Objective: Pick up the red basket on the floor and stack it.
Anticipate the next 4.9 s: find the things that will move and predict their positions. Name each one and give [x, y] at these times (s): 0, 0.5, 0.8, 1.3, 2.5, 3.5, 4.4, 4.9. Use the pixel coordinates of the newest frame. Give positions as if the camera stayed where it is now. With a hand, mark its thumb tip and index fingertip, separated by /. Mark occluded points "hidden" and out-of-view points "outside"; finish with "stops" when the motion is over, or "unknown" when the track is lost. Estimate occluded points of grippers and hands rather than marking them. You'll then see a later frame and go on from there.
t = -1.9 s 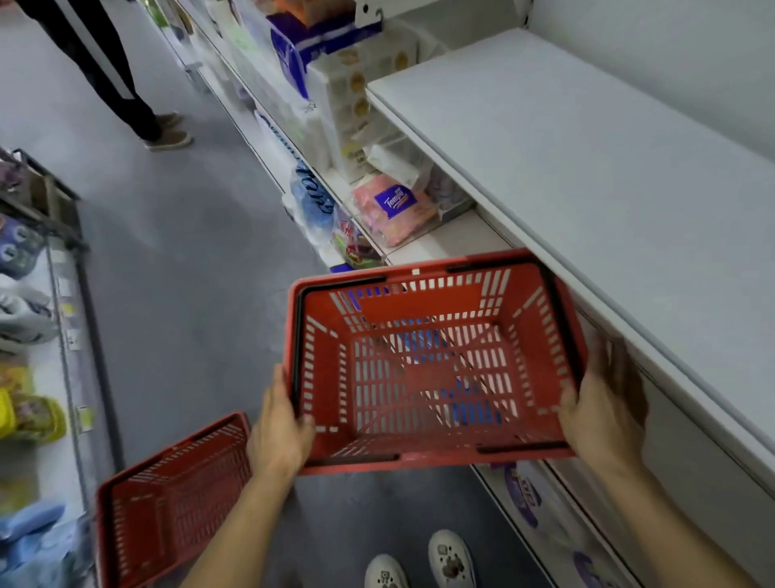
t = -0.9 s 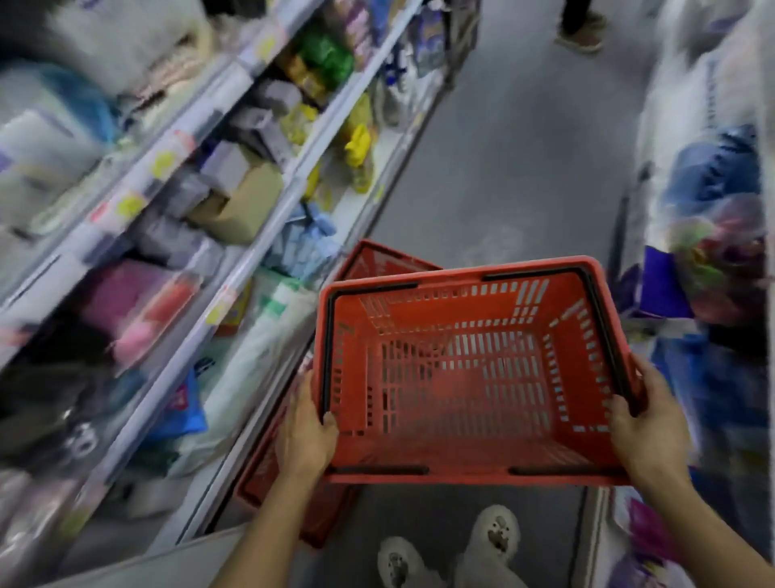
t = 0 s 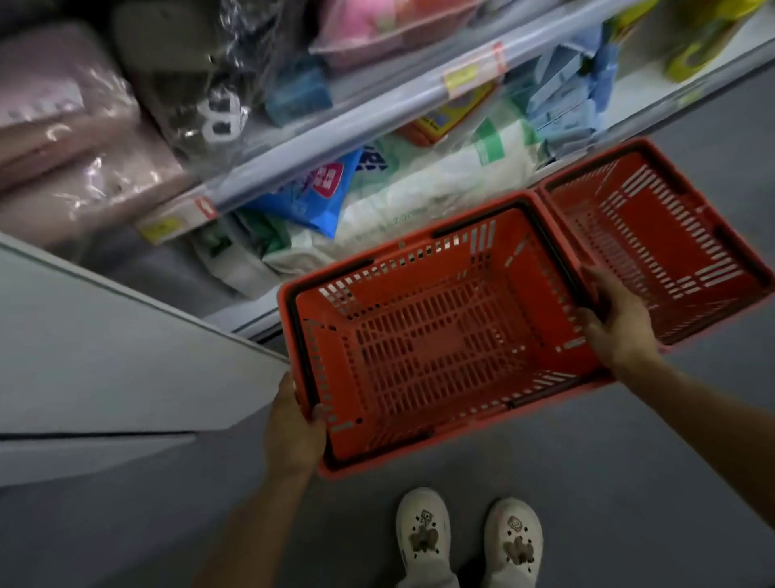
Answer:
red shopping basket with black handles: [442, 333] [431, 355] [438, 366] [438, 366] [438, 366] hidden hidden hidden
red shopping basket with black handles: [648, 242] [648, 242] [648, 242] [648, 242] [713, 273] [508, 334] [442, 350] [446, 348]
left hand: [323, 406]/[308, 372] [373, 387]/[351, 352] [469, 319]/[457, 291] [596, 215]/[592, 192] [624, 200]/[601, 183] [348, 362]/[328, 331] [369, 395]/[333, 378] [360, 406]/[332, 381]
right hand: [586, 312]/[587, 269] [556, 320]/[554, 287] [600, 313]/[605, 278] [737, 294]/[750, 272] outside [679, 264]/[697, 228] [531, 327]/[537, 284] [541, 324]/[534, 283]

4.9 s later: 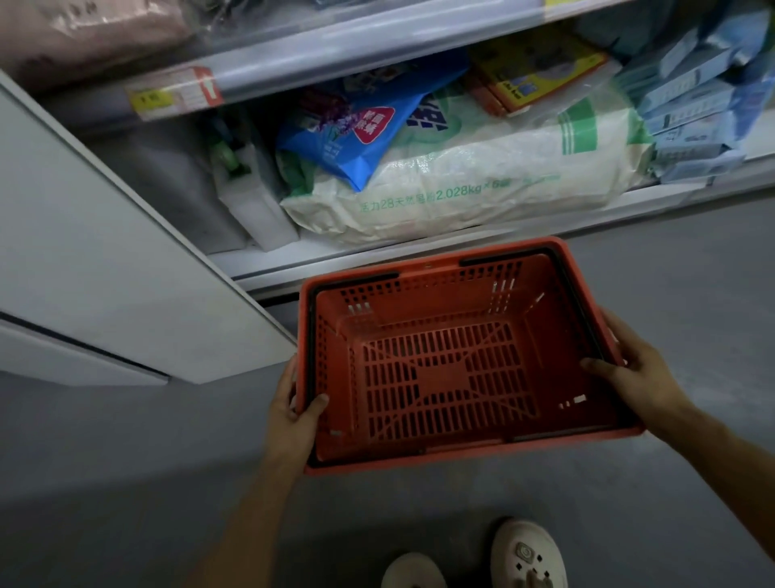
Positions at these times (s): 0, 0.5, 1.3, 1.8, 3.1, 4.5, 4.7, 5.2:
red shopping basket with black handles: [454, 360] [483, 369] hidden hidden hidden hidden hidden hidden
left hand: [326, 395]/[304, 355] [263, 414]/[238, 342] unknown
right hand: [590, 364]/[594, 308] [730, 371]/[724, 274] unknown

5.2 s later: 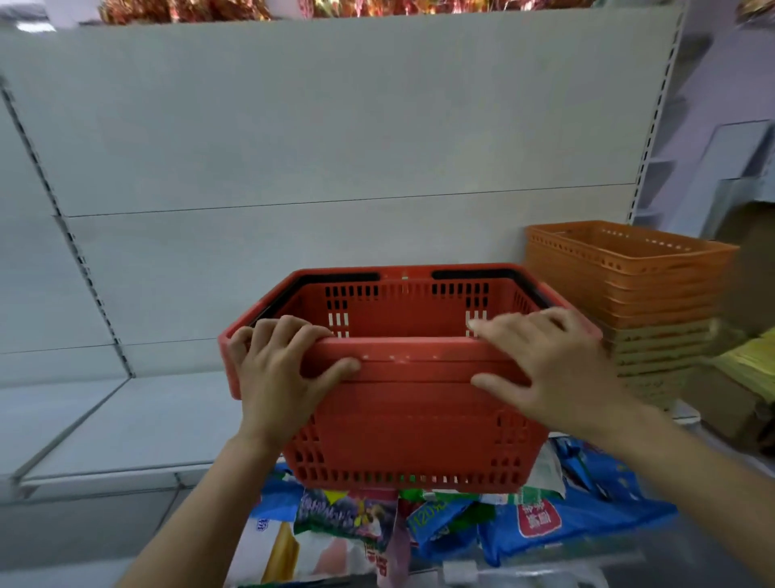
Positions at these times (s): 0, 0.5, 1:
red shopping basket with black handles: [412, 406] [447, 368] [454, 353]
red shopping basket with black handles: [409, 358] [447, 327] [452, 314]
left hand: [356, 360]/[328, 341] [421, 317]/[390, 315] [439, 306]/[420, 298]
right hand: [480, 364]/[479, 318] [512, 333]/[516, 299] [547, 309]/[544, 266]

